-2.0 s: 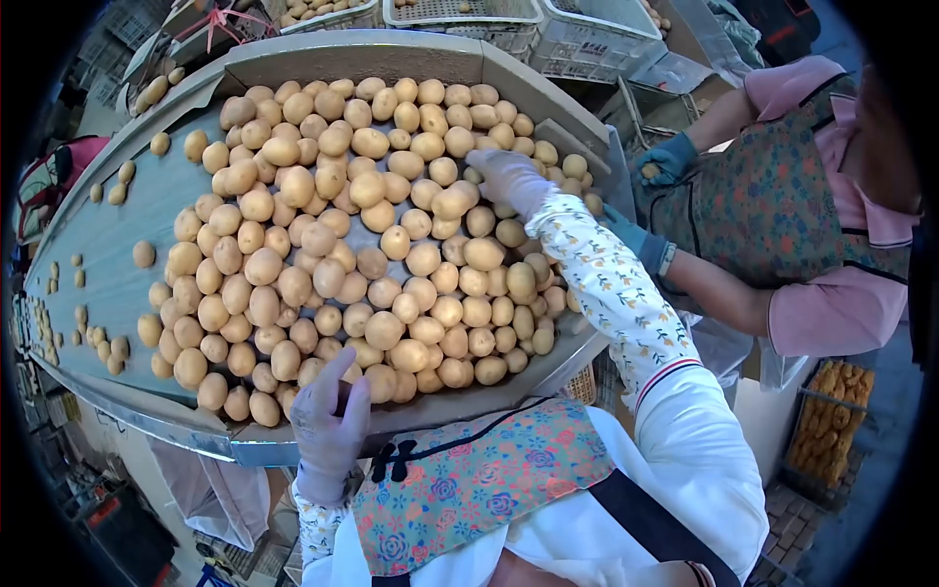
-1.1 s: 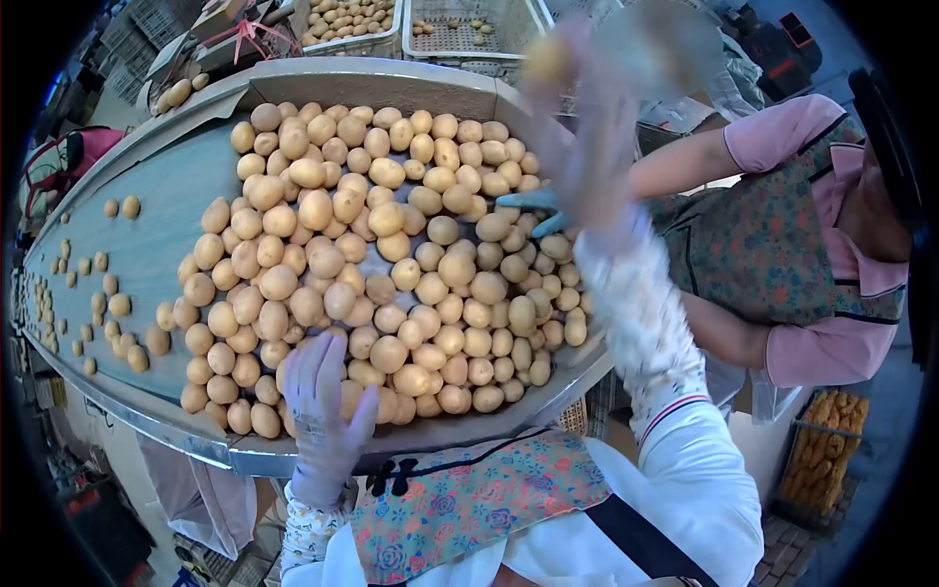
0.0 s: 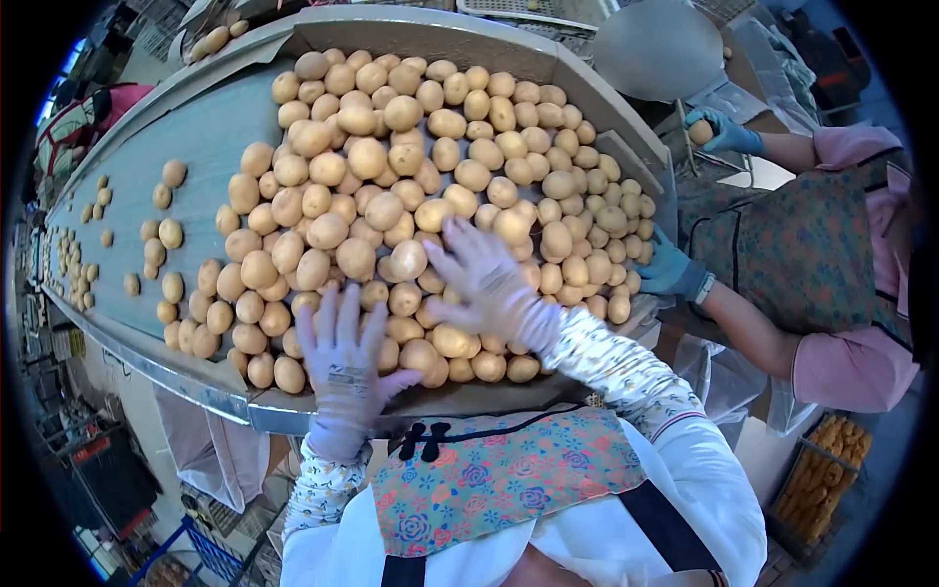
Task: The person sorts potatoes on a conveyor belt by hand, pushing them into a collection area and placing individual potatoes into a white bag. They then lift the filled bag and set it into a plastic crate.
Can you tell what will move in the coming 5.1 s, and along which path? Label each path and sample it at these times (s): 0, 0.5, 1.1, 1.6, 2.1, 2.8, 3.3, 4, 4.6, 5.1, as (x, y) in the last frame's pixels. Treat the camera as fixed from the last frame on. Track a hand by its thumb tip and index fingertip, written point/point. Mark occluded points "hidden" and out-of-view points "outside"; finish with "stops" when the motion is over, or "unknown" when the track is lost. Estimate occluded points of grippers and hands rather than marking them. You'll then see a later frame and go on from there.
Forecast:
yellow potato: hidden (476, 101) (475, 107) (498, 211) hidden hidden hidden hidden hidden hidden
left hand: (413, 362)/(382, 302) (430, 360)/(408, 309) (410, 362)/(395, 319) (448, 357)/(430, 303) (464, 383)/(469, 334) (429, 380)/(423, 343) (308, 311)/(284, 283) (387, 374)/(381, 342) (421, 370)/(417, 348) (402, 384)/(412, 365)
right hand: (436, 299)/(435, 243) (463, 144)/(465, 120) (475, 146)/(471, 122) (510, 199)/(473, 190) outside (383, 256)/(367, 202) (440, 269)/(430, 206) (530, 175)/(557, 115) (552, 352)/(560, 318) (549, 350)/(561, 316)

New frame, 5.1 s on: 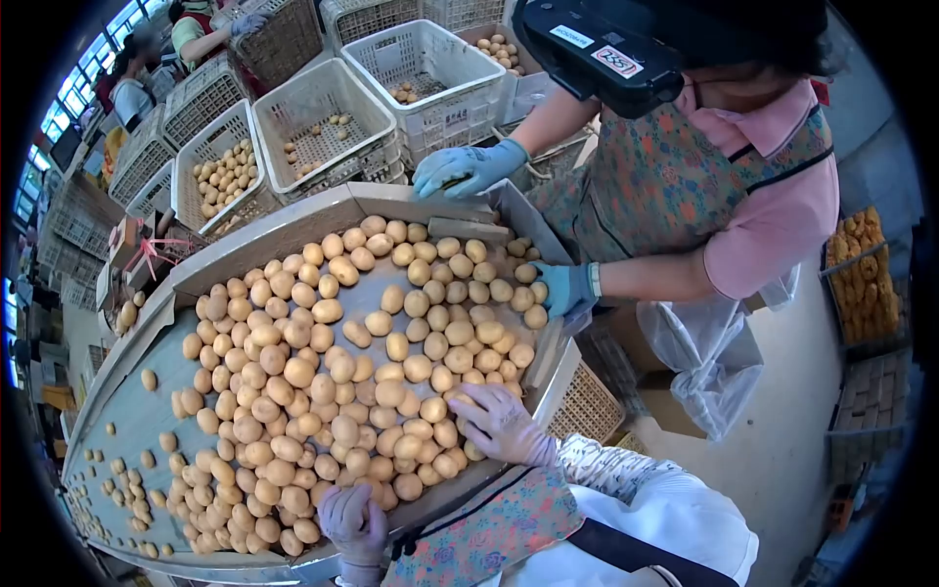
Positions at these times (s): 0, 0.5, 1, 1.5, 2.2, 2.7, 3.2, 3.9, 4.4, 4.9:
left hand: (372, 505)/(366, 490) (364, 497)/(358, 483) (354, 494)/(346, 482) (340, 508)/(331, 499) (419, 511)/(407, 496) (425, 513)/(415, 497) (367, 540)/(363, 511) (439, 472)/(419, 440) (361, 505)/(338, 488) (357, 504)/(335, 487)
right hand: (468, 427)/(456, 399) (466, 426)/(451, 392) (436, 387)/(432, 346) (478, 425)/(464, 400) (481, 425)/(472, 406) (479, 423)/(471, 405) (426, 450)/(410, 399) (416, 373)/(405, 350) (324, 305)/(329, 278) (195, 233)/(202, 184)

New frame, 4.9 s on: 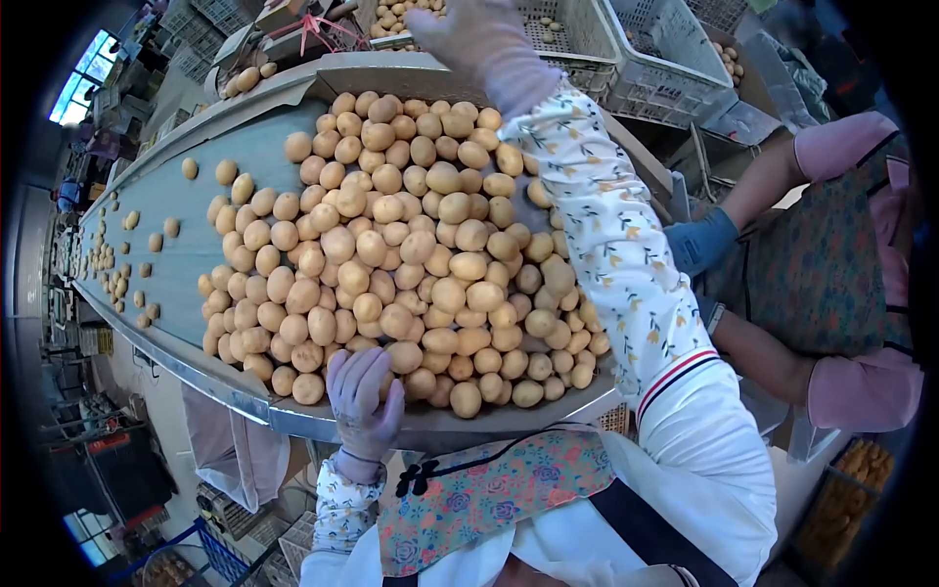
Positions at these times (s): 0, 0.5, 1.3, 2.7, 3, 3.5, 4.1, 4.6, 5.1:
blemished yellow potato: hidden hidden hidden hidden hidden (460, 290) (446, 330) (506, 331) (461, 378)
left hand: (393, 384)/(385, 356) (446, 386)/(419, 329) (458, 407)/(438, 337) (389, 389)/(384, 359) (392, 395)/(387, 369) (427, 395)/(415, 360) (455, 352)/(441, 297) (428, 370)/(399, 312) (473, 394)/(458, 347)
right hand: (410, 14)/outside (511, 329)/(517, 277) (499, 346)/(502, 294) (458, 293)/(450, 280) (445, 274)/(439, 255) (455, 308)/(464, 274) (498, 343)/(498, 294) (496, 350)/(482, 315) (481, 367)/(474, 337)

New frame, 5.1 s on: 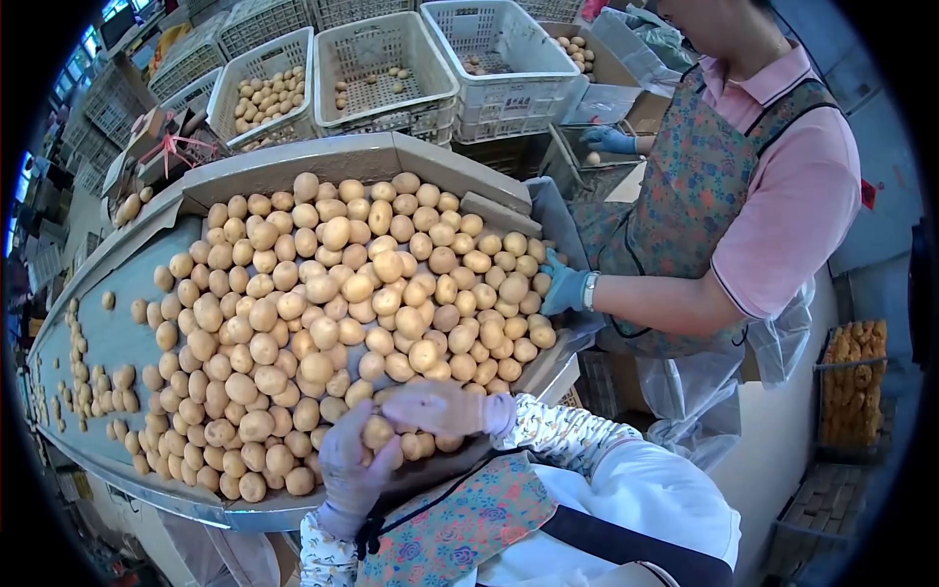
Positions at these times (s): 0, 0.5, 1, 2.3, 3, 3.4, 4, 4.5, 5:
blemished yellow potato: (377, 431) (397, 417) (420, 333) hidden hidden hidden hidden hidden hidden
left hand: (394, 442)/(363, 405) (404, 435)/(380, 386) (390, 422)/(362, 370) (264, 487)/(220, 481) (418, 442)/(415, 409) (392, 447)/(362, 409) (348, 437)/(327, 407) stops
right hand: (391, 417)/(378, 393) (390, 414)/(365, 391) (444, 322)/(405, 302) (368, 416)/(346, 369) (362, 309)/(350, 269) (408, 363)/(391, 333) (347, 380)/(324, 345) (346, 306)/(342, 283) (356, 312)/(339, 295)

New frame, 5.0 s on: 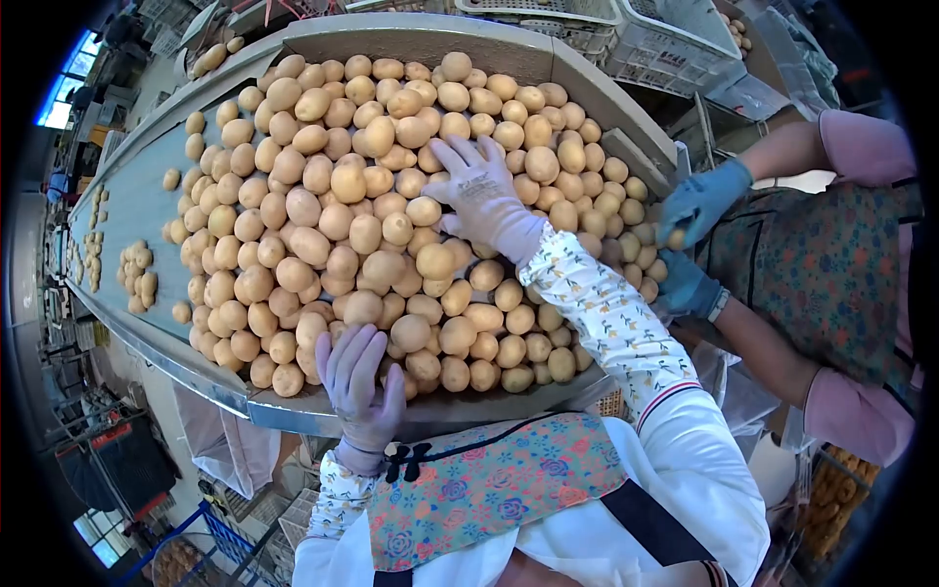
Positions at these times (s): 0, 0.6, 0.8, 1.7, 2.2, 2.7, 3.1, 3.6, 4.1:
left hand: (391, 368)/(381, 335) (393, 370)/(387, 342) (390, 369)/(382, 341) (436, 391)/(423, 339) (379, 354)/(337, 300) (411, 388)/(400, 344) (410, 382)/(400, 345) (412, 385)/(403, 351) (408, 387)/(402, 360)
right hand: (445, 220)/(430, 195) (438, 228)/(425, 204) (415, 227)/(420, 187) (382, 189)/(381, 137) (466, 359)/(459, 302) (496, 316)/(498, 280) (466, 252)/(472, 220) (439, 291)/(458, 265) (431, 179)/(442, 135)

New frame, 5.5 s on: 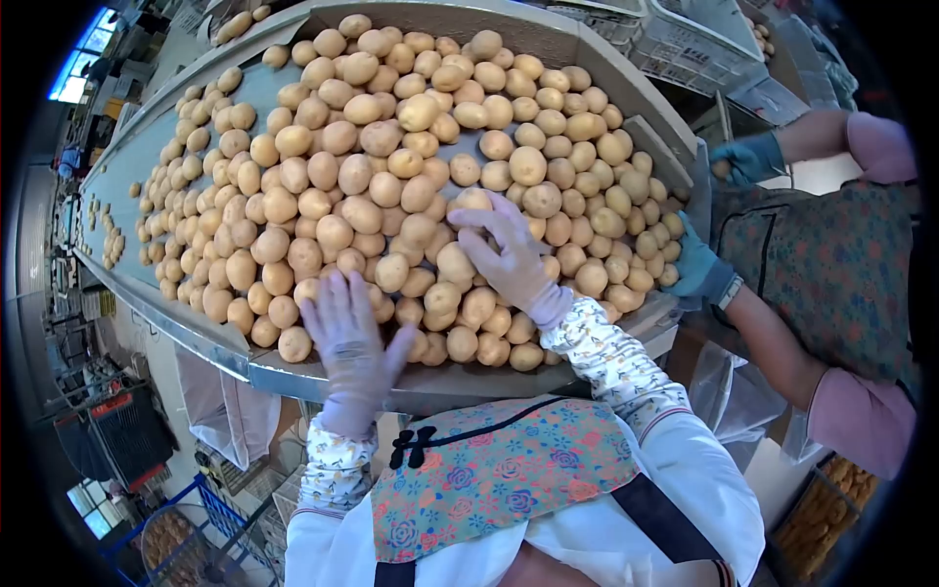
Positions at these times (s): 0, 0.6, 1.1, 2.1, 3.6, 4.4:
large tan potato: (458, 263) (470, 279) (463, 294) (449, 250) hidden hidden
left hand: (411, 332)/(373, 279) (483, 295)/(469, 246) (438, 292)/(462, 273) (372, 306)/(402, 283) (363, 334)/(341, 301) (449, 328)/(438, 261)
right hand: (464, 254)/(459, 219) (478, 309)/(486, 224) (469, 331)/(458, 252) (448, 277)/(434, 214) (390, 150)/(394, 81) (473, 328)/(485, 265)

